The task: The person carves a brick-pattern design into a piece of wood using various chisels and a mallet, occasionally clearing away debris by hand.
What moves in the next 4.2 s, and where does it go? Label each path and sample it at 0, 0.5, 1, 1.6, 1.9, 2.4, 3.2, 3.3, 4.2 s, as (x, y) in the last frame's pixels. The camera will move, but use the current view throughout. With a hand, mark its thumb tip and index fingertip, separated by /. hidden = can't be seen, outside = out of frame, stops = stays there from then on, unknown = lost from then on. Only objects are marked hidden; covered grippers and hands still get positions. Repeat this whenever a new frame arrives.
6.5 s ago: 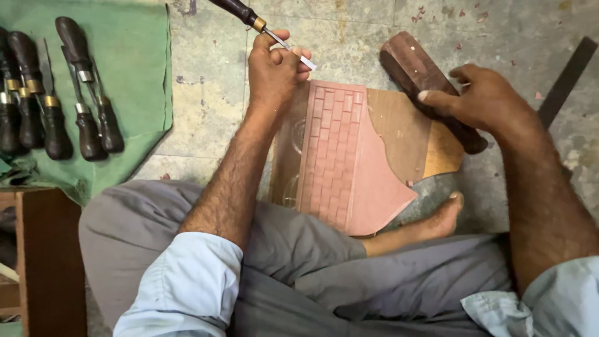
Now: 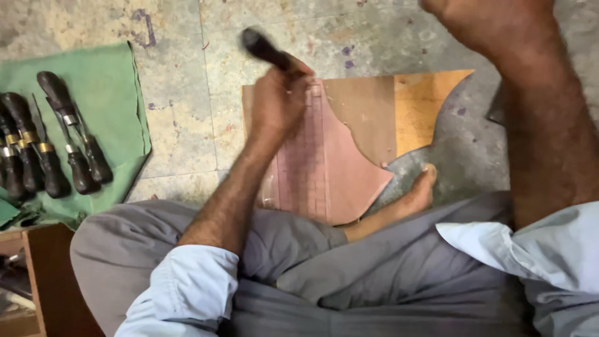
dark-handled chisel with brass ferrule: (279, 59) (280, 97) (291, 96) (322, 104) (318, 97) (319, 96) (321, 92) (317, 90) (253, 38)
dark wooden mallet: hidden (459, 37) (422, 46) (407, 67) (413, 57) (407, 50) (399, 45) (401, 39) (419, 27)
left hand: (310, 84)/(310, 77) (310, 108)/(308, 104) (315, 107)/(312, 104) (324, 111)/(321, 103) (324, 108)/(320, 100) (324, 107)/(322, 98) (326, 103)/(325, 92) (326, 103)/(324, 91) (284, 65)/(276, 47)

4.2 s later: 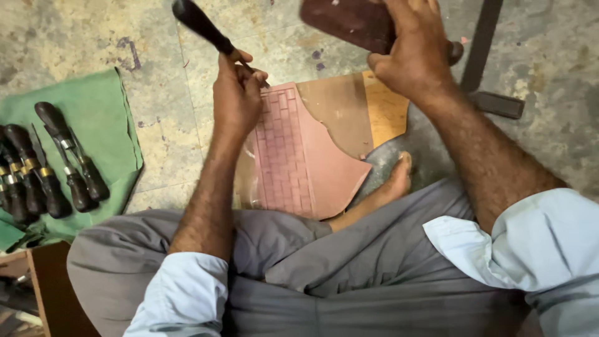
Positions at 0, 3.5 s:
dark-handled chisel with brass ferrule: (227, 50) (283, 58)
left hand: (258, 71)/(249, 56) (289, 89)/(290, 77)
right hand: (378, 52)/outside (340, 3)/(353, 1)

